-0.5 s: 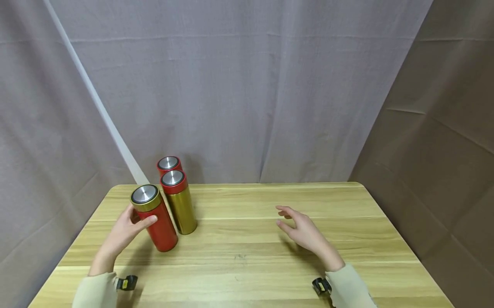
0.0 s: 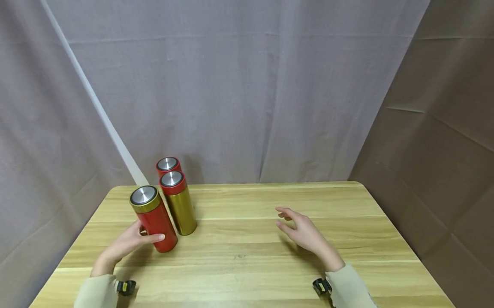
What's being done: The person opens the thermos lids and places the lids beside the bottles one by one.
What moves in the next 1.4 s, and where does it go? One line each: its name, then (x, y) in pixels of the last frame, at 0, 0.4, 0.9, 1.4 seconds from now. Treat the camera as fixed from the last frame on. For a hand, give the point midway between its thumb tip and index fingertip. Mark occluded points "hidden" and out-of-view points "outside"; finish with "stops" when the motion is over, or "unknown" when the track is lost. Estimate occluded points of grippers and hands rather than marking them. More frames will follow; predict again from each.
right hand: (284, 214) (284, 215) (290, 215) (294, 213)

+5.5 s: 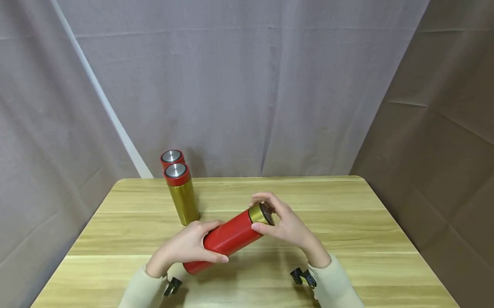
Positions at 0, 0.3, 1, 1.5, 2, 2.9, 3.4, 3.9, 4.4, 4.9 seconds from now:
gold thermos lid: (261, 216) (256, 210) (256, 218) (259, 221) (259, 221) (260, 225) (260, 227) (259, 230) (260, 226) (260, 225)
right hand: (260, 211) (261, 203) (262, 216) (261, 213) (262, 218) (261, 220) (261, 226) (262, 229) (261, 220) (261, 225)

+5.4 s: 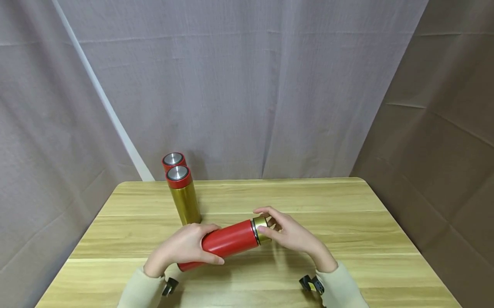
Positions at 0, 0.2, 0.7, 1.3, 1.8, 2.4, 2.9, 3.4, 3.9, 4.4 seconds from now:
right hand: (264, 220) (263, 223) (263, 224) (263, 235) (264, 233) (263, 231) (264, 238) (265, 235) (265, 232) (267, 223)

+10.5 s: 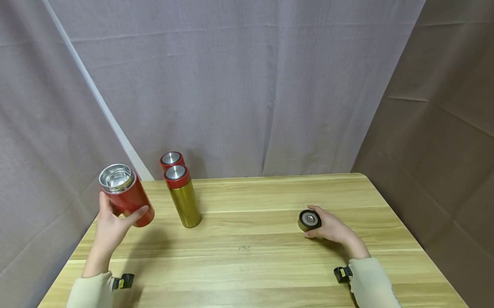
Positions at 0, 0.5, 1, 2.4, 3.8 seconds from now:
red thermos body: (130, 199) (133, 203) (134, 206) (131, 210) (127, 209)
left hand: (143, 196) (144, 200) (146, 204) (140, 202) (158, 188)
right hand: (313, 219) (314, 219) (314, 220) (313, 219) (306, 194)

